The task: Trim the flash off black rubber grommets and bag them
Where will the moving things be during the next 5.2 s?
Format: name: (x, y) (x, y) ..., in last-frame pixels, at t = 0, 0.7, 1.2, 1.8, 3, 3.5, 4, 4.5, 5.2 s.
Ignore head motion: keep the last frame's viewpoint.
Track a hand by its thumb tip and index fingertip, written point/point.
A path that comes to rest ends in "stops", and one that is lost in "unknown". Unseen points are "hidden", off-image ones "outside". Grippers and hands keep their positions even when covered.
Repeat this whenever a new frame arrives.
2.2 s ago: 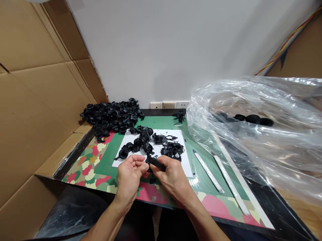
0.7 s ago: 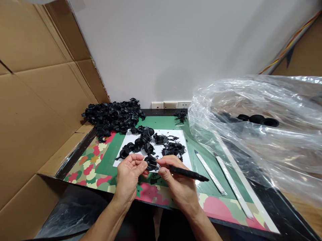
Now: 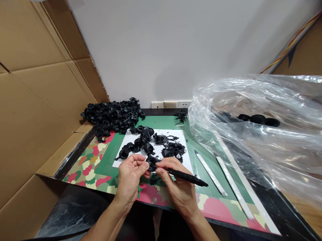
black-handled tweezers: (181, 175) (182, 177) (188, 181) (184, 178) (191, 160) (164, 160) (168, 154) (169, 154) (186, 150)
left hand: (152, 162)/(144, 160) (153, 162)/(146, 159) (151, 163)/(144, 161) (151, 163)/(144, 160) (151, 163)/(144, 161) (154, 168)/(147, 160) (154, 161)/(148, 157) (154, 162)/(147, 159) (151, 162)/(145, 159)
right hand: (159, 168)/(157, 167) (159, 167)/(156, 167) (162, 169)/(159, 170) (160, 169)/(157, 169) (172, 161)/(169, 160) (154, 168)/(157, 170) (154, 165)/(162, 167) (153, 166)/(160, 166) (175, 153)/(168, 156)

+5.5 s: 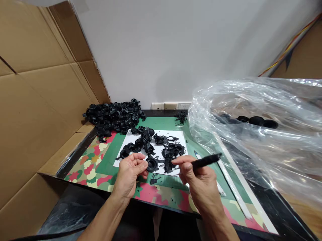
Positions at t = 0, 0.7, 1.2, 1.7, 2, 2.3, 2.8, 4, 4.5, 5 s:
black-handled tweezers: (199, 163) (184, 172) (182, 173) (183, 174) (180, 184) (192, 183) (183, 174) (195, 167) (183, 174) (180, 175)
right hand: (183, 162)/(175, 164) (163, 169)/(163, 166) (163, 169)/(162, 168) (163, 169)/(162, 168) (160, 171)/(157, 172) (167, 169)/(164, 170) (164, 170)/(162, 170) (177, 162)/(175, 163) (164, 169)/(162, 169) (162, 169)/(161, 170)

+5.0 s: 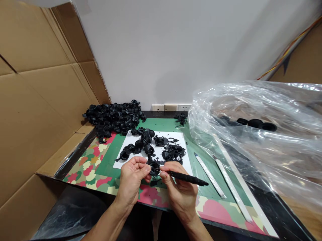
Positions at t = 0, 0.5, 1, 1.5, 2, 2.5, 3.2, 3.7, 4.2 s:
black-handled tweezers: (181, 177) (182, 175) (190, 187) (198, 170) (186, 168) (178, 175) (179, 174) stops
right hand: (163, 171)/(162, 172) (165, 171)/(163, 171) (170, 172)/(167, 173) (186, 164)/(181, 164) (175, 165)/(168, 164) (161, 171)/(159, 169) (163, 170)/(161, 169) stops

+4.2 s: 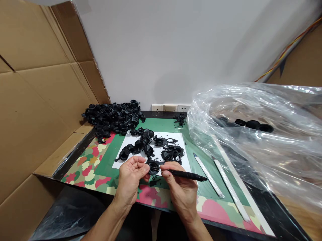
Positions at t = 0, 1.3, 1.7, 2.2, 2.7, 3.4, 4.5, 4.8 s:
black-handled tweezers: (180, 174) (186, 165) (173, 166) (174, 175) (282, 113) (189, 150) (157, 152) (154, 147)
black rubber grommet: (153, 168) (151, 168) (153, 168) (155, 176) hidden hidden hidden hidden
black rubber grommet: hidden hidden hidden hidden hidden (157, 137) (151, 159) (149, 159)
left hand: (152, 164)/(145, 162) (150, 165)/(142, 161) (151, 176)/(145, 163) (154, 182)/(151, 171) (119, 144)/(117, 142) (158, 141)/(160, 139) (152, 163)/(155, 167) (148, 162)/(151, 167)
right hand: (164, 170)/(162, 169) (173, 165)/(169, 165) (158, 167)/(157, 170) (156, 179)/(158, 178) (261, 107)/(263, 124) (177, 150)/(174, 155) (158, 156)/(156, 160) (154, 154)/(153, 156)

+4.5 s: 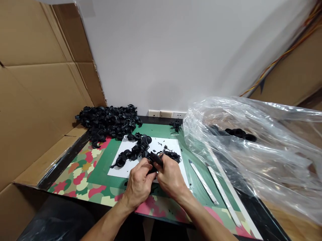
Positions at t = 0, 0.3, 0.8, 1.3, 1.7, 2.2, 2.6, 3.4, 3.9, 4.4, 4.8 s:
black-handled tweezers: (156, 159) (154, 154) (178, 130) (177, 153) (164, 165) (158, 172) (148, 176) (171, 167) (161, 173) (155, 172) (147, 182)
black rubber grommet: (151, 167) (149, 166) (147, 175) (143, 165) (145, 165) (148, 166) (146, 168) (137, 162) (143, 164) (145, 169) (141, 168)
left hand: (153, 171)/(156, 175) (149, 170)/(152, 175) (152, 182)/(151, 184) (148, 170)/(143, 172) (152, 170)/(146, 170) (151, 169)/(148, 171) (149, 162)/(148, 171) (133, 158)/(135, 165) (138, 157)/(142, 167) (149, 177)/(147, 163) (151, 177)/(147, 163)
right hand: (157, 164)/(156, 167) (154, 161)/(153, 164) (171, 135)/(171, 139) (172, 154)/(175, 159) (154, 166)/(155, 170) (156, 168)/(154, 173) (149, 168)/(148, 173) (157, 166)/(156, 165) (154, 167)/(149, 168) (158, 173)/(153, 173) (157, 172)/(148, 171)

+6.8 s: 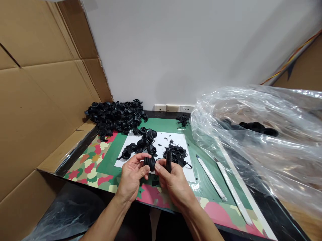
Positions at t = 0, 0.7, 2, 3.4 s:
black-handled tweezers: (169, 159) (166, 160) (186, 176) (203, 166)
left hand: (153, 165)/(149, 157) (152, 164)/(149, 154) (150, 167)/(150, 162) (155, 169)/(154, 161)
right hand: (154, 162)/(157, 168) (152, 161)/(154, 167) (169, 172)/(163, 164) (182, 155)/(182, 156)

